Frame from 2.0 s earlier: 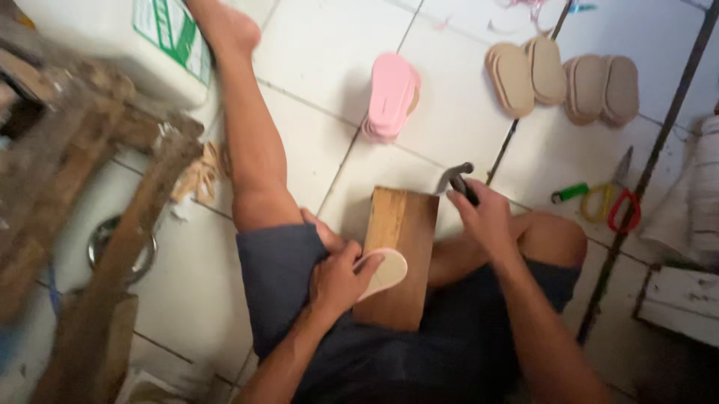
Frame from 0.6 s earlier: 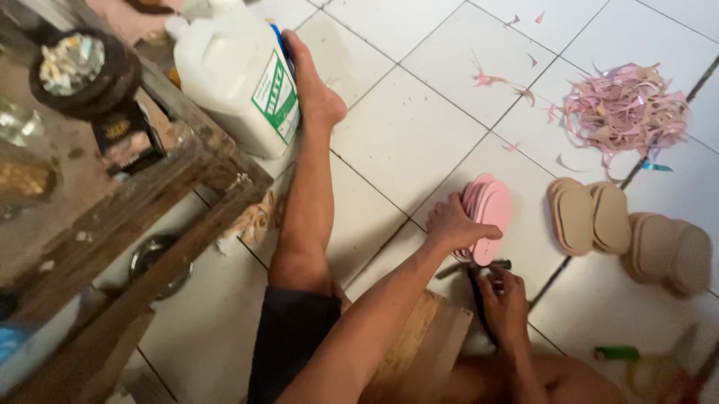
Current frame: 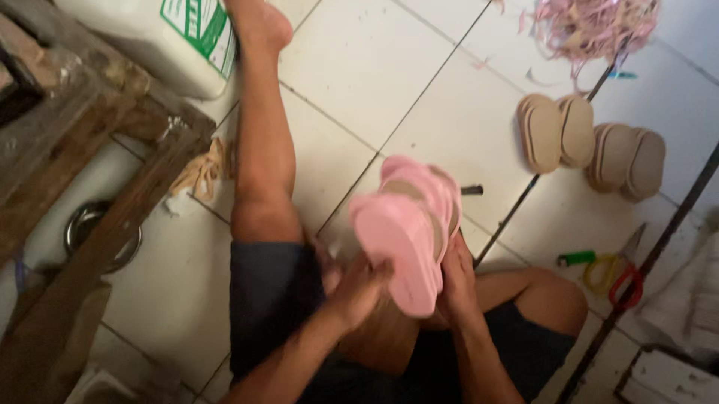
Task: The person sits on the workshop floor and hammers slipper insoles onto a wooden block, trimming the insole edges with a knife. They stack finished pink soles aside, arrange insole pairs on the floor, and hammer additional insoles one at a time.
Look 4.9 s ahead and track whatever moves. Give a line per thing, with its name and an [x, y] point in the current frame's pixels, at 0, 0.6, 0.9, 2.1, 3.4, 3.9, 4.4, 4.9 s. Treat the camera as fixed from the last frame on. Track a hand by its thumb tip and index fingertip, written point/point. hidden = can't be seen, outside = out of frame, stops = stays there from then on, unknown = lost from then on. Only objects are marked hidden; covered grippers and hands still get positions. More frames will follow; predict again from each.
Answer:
stack of pink soles: [407, 233] [389, 288] [405, 322] [425, 240] [390, 246] [398, 229] stops
left hand: [394, 260]/[399, 243] [372, 325]/[344, 274] [394, 373]/[350, 299] [417, 262]/[395, 214] [383, 261]/[359, 236] [375, 268]/[344, 216] [376, 253]/[361, 225] [375, 252]/[356, 219]
right hand: [449, 240]/[436, 216] [412, 286]/[411, 270] [442, 342]/[441, 313] [419, 273]/[425, 274] [393, 255]/[420, 257] [395, 266]/[418, 238] [403, 252]/[422, 253] [405, 243]/[418, 251]

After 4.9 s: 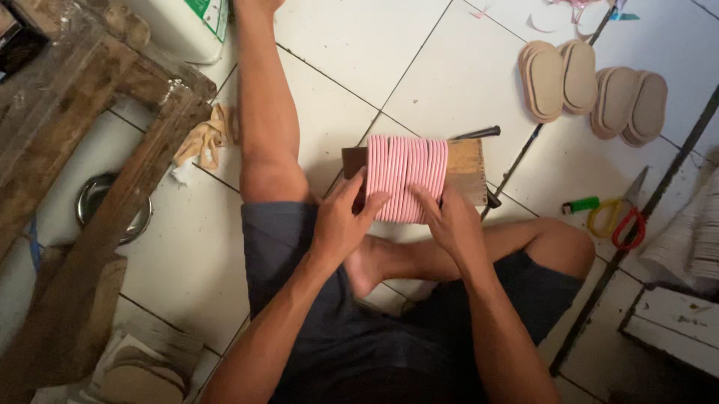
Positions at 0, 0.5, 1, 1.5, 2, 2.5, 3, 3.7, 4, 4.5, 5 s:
black hammer: [475, 135] [475, 135] [475, 135] [475, 135] [475, 135] [475, 135] [475, 135] [439, 145] [458, 142] [463, 148] [467, 150]
wooden block: [416, 176] [416, 176] [416, 176] [416, 176] [416, 176] [416, 176] [411, 182] [423, 226] [406, 218] [402, 229] [402, 229]
stack of pink soles: [407, 178] [404, 178] [404, 173] [412, 196] [442, 30] stops
left hand: [386, 196]/[365, 167] [380, 192]/[372, 170] [378, 191]/[368, 167] [416, 206]/[424, 180] [471, 12]/[460, 26] [465, 11]/[425, 16] [409, 150]/[400, 150] [397, 223]/[397, 210] [379, 224]/[366, 198] [193, 388]/[175, 399] [226, 385]/[229, 379]
right hand: [415, 187]/[427, 198] [416, 185]/[426, 190] [416, 184]/[424, 186] [452, 191]/[425, 203] [466, 179]/[455, 161] [464, 185]/[460, 169] [480, 157]/[466, 137] [441, 153]/[435, 137] [458, 157]/[456, 149] [458, 156]/[460, 153] [450, 157]/[459, 157]

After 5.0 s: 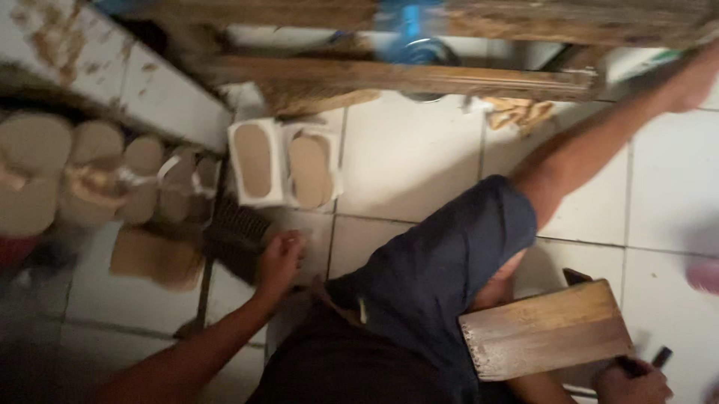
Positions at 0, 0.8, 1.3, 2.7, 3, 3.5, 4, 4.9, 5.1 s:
black hammer: [643, 366] [643, 388] [660, 399] stops
left hand: [300, 239]/[300, 236] [461, 243]/[463, 238] [507, 278]/[513, 277] [701, 385]/outside [703, 384]/outside [704, 382]/outside [708, 385]/outside outside outside
right hand: [616, 348]/[624, 358] [630, 395]/[648, 388] outside outside outside outside outside outside outside

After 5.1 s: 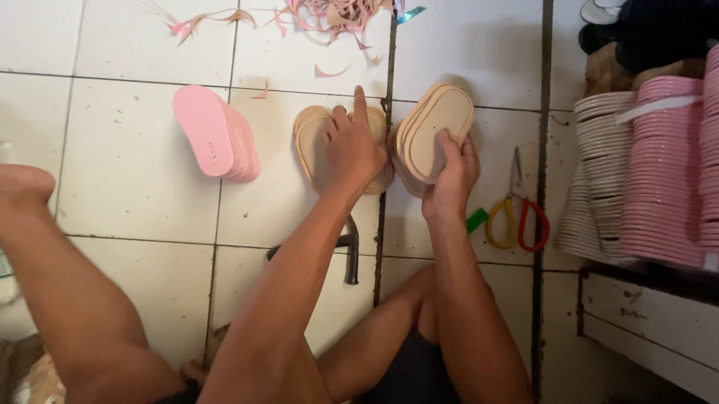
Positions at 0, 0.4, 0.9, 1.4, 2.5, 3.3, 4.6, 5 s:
thick bunch of tan soles: [434, 131] [426, 133] [353, 160] [337, 174] [472, 140] [481, 142] [390, 153] [403, 148]
small stack of tan soles: [374, 144] [368, 155] [355, 142] [344, 130] stops
small stack of tan soles: [383, 144] [383, 144] [383, 144] [383, 144] [408, 152] [402, 158] hidden hidden
left hand: [377, 147]/[356, 80] [365, 143]/[356, 133] [303, 134]/[333, 119] [286, 146]/[318, 132] [421, 177]/[384, 145] [408, 164]/[394, 139] [334, 143]/[312, 124] [325, 173]/[276, 129]
right hand: [446, 134]/[446, 122] [440, 132]/[437, 120] [378, 150]/[363, 149] [358, 166]/[349, 158] [514, 140]/[496, 121] [520, 144]/[501, 124] [409, 144]/[413, 127] [425, 136]/[421, 125]

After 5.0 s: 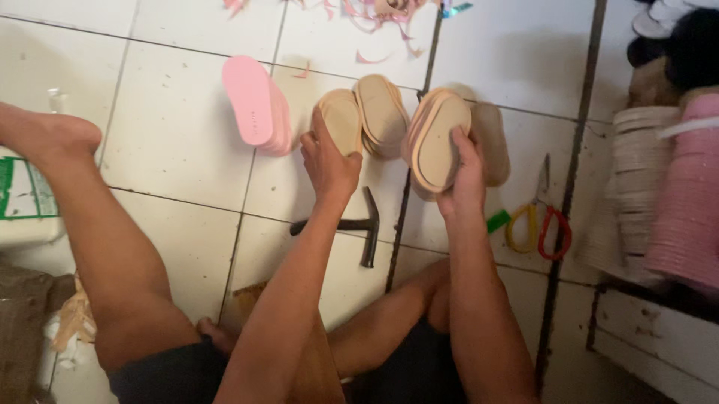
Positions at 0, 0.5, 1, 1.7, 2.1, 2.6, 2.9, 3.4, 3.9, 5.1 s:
thick bunch of tan soles: [437, 140] [426, 142] [426, 143] [300, 183] [214, 248] [191, 241] stops
small stack of tan soles: [339, 126] [327, 134] [332, 131] [331, 134] [331, 134] [331, 134] [331, 134] [349, 133] [354, 147] [373, 134]
left hand: [355, 157]/[314, 109] [337, 149]/[300, 119] [338, 166]/[307, 116] [303, 191]/[284, 166] [192, 246]/[190, 227] [196, 234]/[163, 215] [334, 185]/[321, 154] [362, 145]/[327, 114] [353, 137]/[319, 123] [329, 113]/[355, 106]
right hand: [460, 131]/[456, 120] [448, 131]/[438, 121] [447, 131]/[440, 121] [396, 148]/[423, 113] [465, 145]/[514, 119] [495, 135]/[507, 125] [435, 135]/[479, 114] [425, 151]/[438, 148] [387, 120]/[403, 113] [359, 166]/[392, 107]

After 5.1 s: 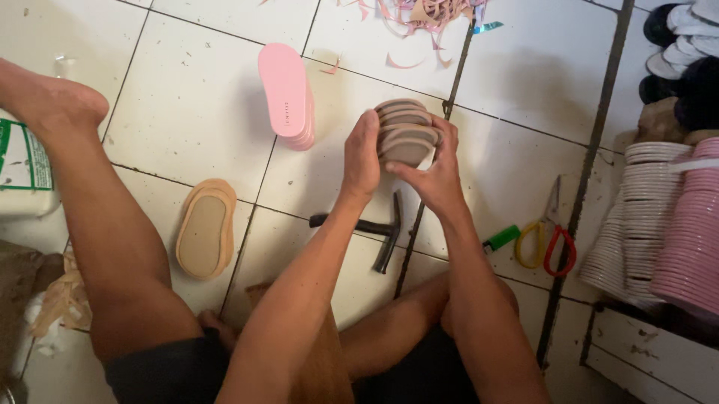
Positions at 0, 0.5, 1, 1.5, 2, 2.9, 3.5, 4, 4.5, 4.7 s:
thick bunch of tan soles: [206, 229] [206, 229] [206, 229] [206, 209] [192, 224] outside outside outside outside outside
small stack of tan soles: [406, 135] [370, 169] [200, 195] hidden hidden hidden hidden hidden hidden hidden
left hand: [371, 108]/[392, 105] [351, 221]/[320, 170] [181, 209]/[163, 195] [213, 217]/[187, 192] [164, 210]/[177, 201] outside outside outside/[67, 403] outside/[55, 399] outside
right hand: [386, 165]/[428, 110] [370, 192]/[366, 169] [209, 211]/[239, 198] [217, 186]/[228, 189] [211, 194]/[210, 196] outside/[80, 377] outside/[89, 335] [44, 382]/[119, 319] [55, 378]/[122, 338] outside/[114, 343]

